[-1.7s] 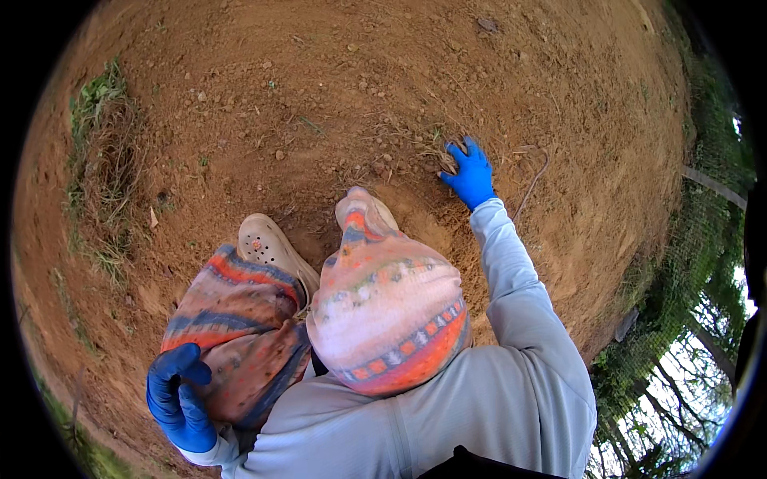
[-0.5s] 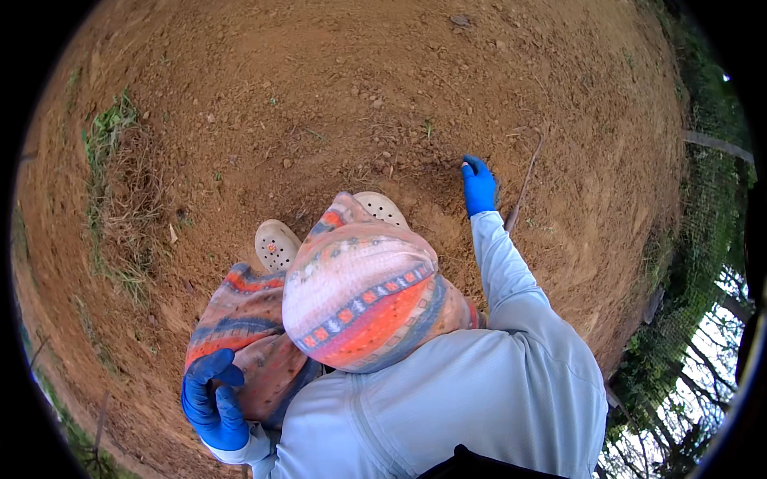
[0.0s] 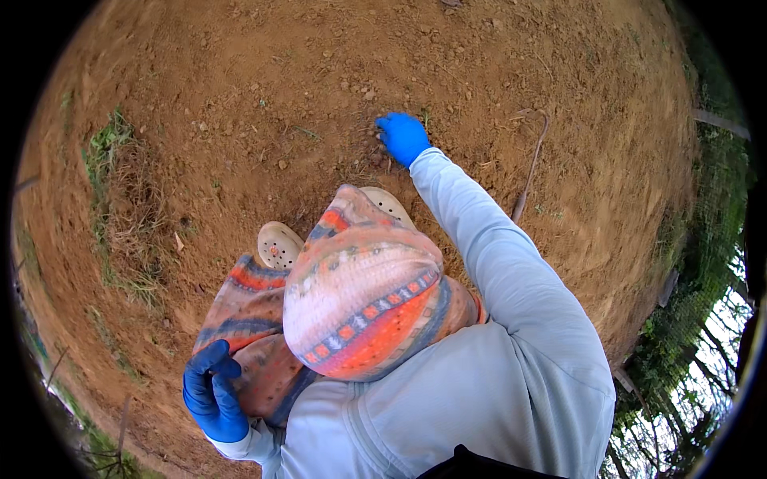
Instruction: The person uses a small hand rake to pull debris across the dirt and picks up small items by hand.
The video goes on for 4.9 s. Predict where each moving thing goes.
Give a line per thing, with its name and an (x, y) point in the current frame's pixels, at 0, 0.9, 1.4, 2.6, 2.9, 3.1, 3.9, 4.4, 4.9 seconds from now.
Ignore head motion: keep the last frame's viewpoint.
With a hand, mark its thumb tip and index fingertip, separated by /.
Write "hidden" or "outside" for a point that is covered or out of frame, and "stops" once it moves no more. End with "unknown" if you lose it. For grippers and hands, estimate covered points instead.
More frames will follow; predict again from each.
small metal hand rake: (532, 168) (532, 168) (534, 167) (513, 245) (507, 234) (552, 154) (528, 194) (553, 106) (547, 181)
left hand: (214, 370)/(219, 346) (209, 365)/(212, 342) (199, 354)/(201, 329) (212, 304)/(223, 300) (204, 298)/(214, 289) (203, 300)/(214, 292) (201, 312)/(211, 303) (192, 318)/(202, 307) (195, 308)/(205, 297)
right hand: (383, 137)/(379, 117) (462, 156)/(454, 152) (527, 191)/(536, 189) (514, 280)/(514, 273) (506, 272)/(506, 267) (540, 193)/(537, 187) (515, 235)/(515, 228) (547, 131)/(545, 129) (543, 221)/(543, 212)

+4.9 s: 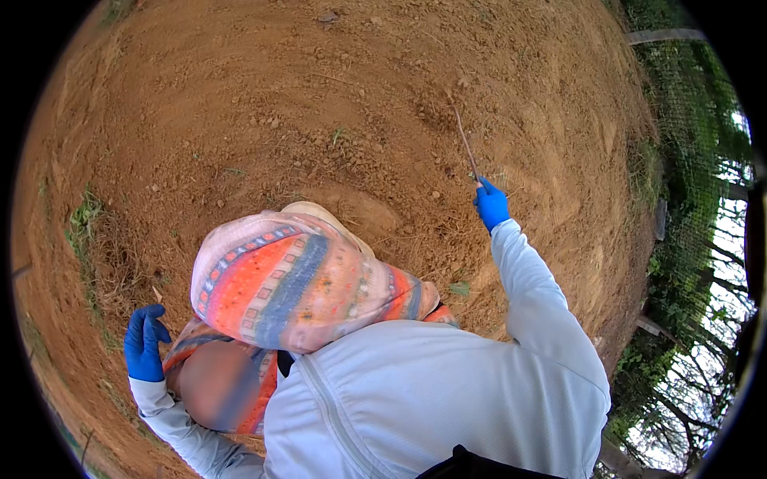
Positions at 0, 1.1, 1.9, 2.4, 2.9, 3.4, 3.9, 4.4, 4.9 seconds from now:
small metal hand rake: (465, 144) (437, 180) (351, 8) (393, 119) (409, 211) (328, 125) (462, 240) (392, 203) hidden
left hand: (150, 317)/(159, 311) (154, 316)/(164, 310) (156, 329)/(165, 324) (156, 319)/(165, 313) (159, 326)/(167, 318) (163, 330)/(169, 325) (166, 322)/(172, 320) (166, 325)/(170, 319) (165, 327)/(163, 318)
right hand: (479, 185)/(479, 178) (449, 218)/(451, 212) (359, 25)/(359, 26) (419, 158)/(419, 146) (441, 253)/(440, 242) (362, 154)/(369, 154) (483, 274)/(487, 272) (386, 251)/(383, 232) (402, 235)/(397, 224)

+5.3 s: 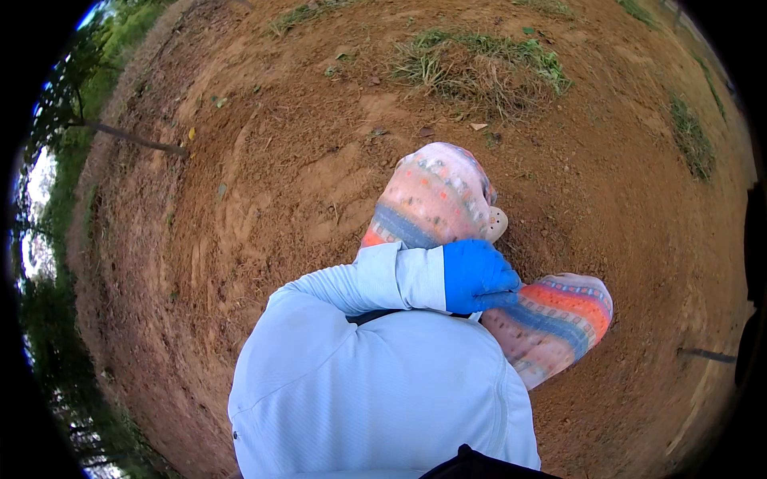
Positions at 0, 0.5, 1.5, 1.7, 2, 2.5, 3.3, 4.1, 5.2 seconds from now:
small metal hand rake: hidden hidden (495, 231) (492, 236) (477, 257) (435, 279) (425, 301) (545, 219) (469, 256)
left hand: (507, 303)/(513, 292) (477, 270)/(483, 249) (424, 154)/(447, 141) (409, 153)/(437, 146) (356, 190)/(387, 182) (333, 255)/(353, 249) (342, 280)/(368, 272) (365, 227)/(385, 194) (347, 220)/(353, 213)
right hand: (513, 364)/(515, 358) (598, 337)/(596, 328) (500, 277)/(507, 255) (473, 275)/(492, 258) (437, 293)/(463, 283) (414, 299)/(423, 294) (399, 323)/(410, 323) (522, 234)/(521, 236) (434, 277)/(440, 279)

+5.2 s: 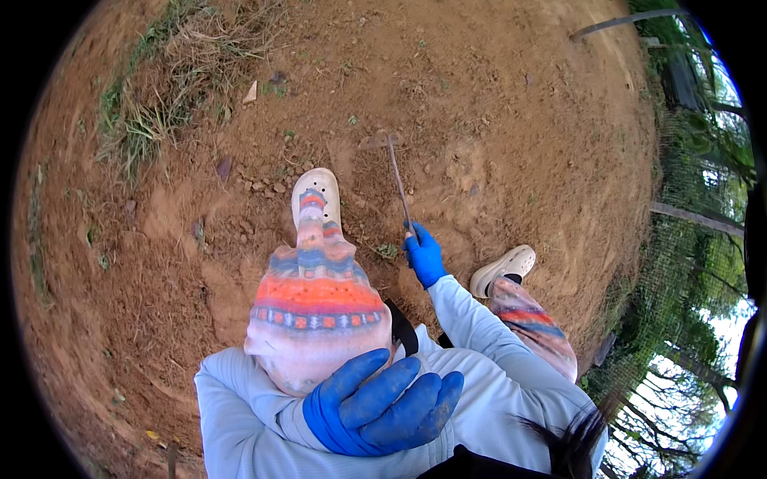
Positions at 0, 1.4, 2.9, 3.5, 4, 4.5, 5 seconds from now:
small metal hand rake: (399, 184) (383, 166) (395, 91) (383, 121) (384, 137) (382, 111) (350, 61)
left hand: (432, 387)/(446, 391) (429, 370)/(438, 367) (431, 362)/(431, 361) (415, 372)/(433, 373) (384, 379)/(407, 382) (398, 369)/(410, 371) (406, 348)/(418, 335)
right hand: (408, 234)/(408, 225) (392, 212)/(396, 196) (391, 133)/(400, 118) (386, 171)/(393, 149) (387, 188)/(395, 167) (385, 160)/(391, 144) (355, 98)/(362, 82)

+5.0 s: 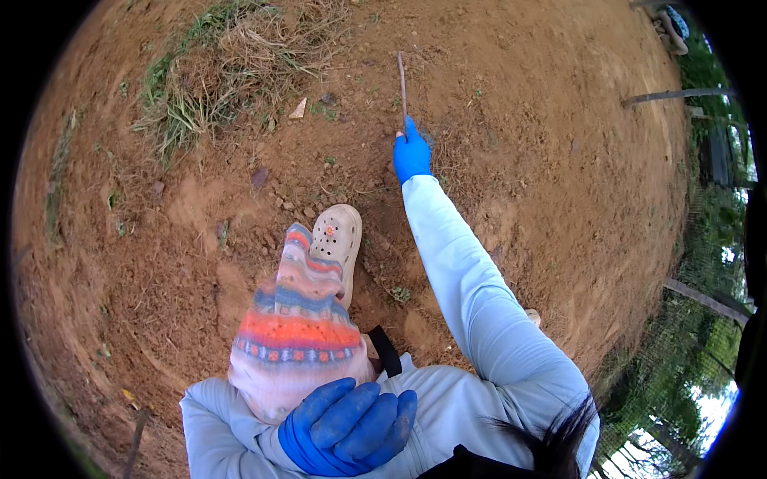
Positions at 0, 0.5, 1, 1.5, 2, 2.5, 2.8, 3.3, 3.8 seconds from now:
small metal hand rake: (403, 95) (404, 157) (419, 218) (379, 88) (370, 157) (386, 193) (372, 157) (417, 112) (406, 125)
left hand: (398, 413)/(412, 409) (390, 423)/(410, 429) (368, 419)/(383, 425) (382, 404)/(401, 407) (383, 409)/(402, 414) (372, 407)/(392, 409) (372, 409)/(393, 414) (382, 411)/(399, 414) (385, 406)/(402, 407)
right hand: (401, 135)/(411, 119) (404, 204)/(411, 185) (428, 268)/(435, 249) (377, 129)/(387, 115) (378, 206)/(383, 185) (400, 240)/(402, 222) (386, 210)/(390, 192) (411, 157)/(416, 146) (413, 177)/(417, 163)

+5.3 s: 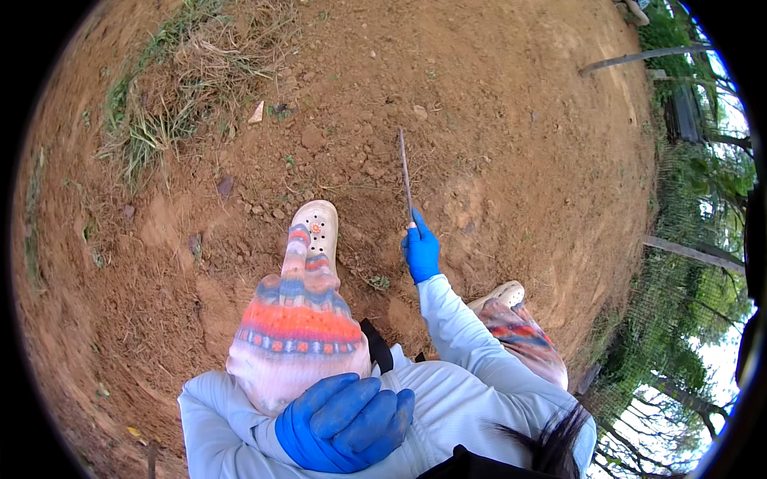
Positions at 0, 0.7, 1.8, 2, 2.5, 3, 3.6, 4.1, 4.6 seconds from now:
small metal hand rake: (406, 175) (436, 105) (433, 213) (443, 191) (422, 163) (421, 138) (448, 234) (465, 294) (302, 226)
left hand: (391, 410)/(408, 406) (406, 398)/(417, 392) (389, 430)/(403, 428) (384, 429)/(398, 428) (378, 430)/(389, 430) (370, 431)/(386, 430) (387, 452)/(402, 449) (463, 333)/(479, 298) (290, 258)/(294, 259)
right hand: (411, 223)/(413, 210) (437, 142)/(442, 132) (438, 256)/(434, 242) (443, 237)/(446, 224) (423, 202)/(425, 192) (419, 177)/(418, 171) (444, 274)/(445, 261) (467, 358)/(466, 295) (535, 364)/(544, 331)

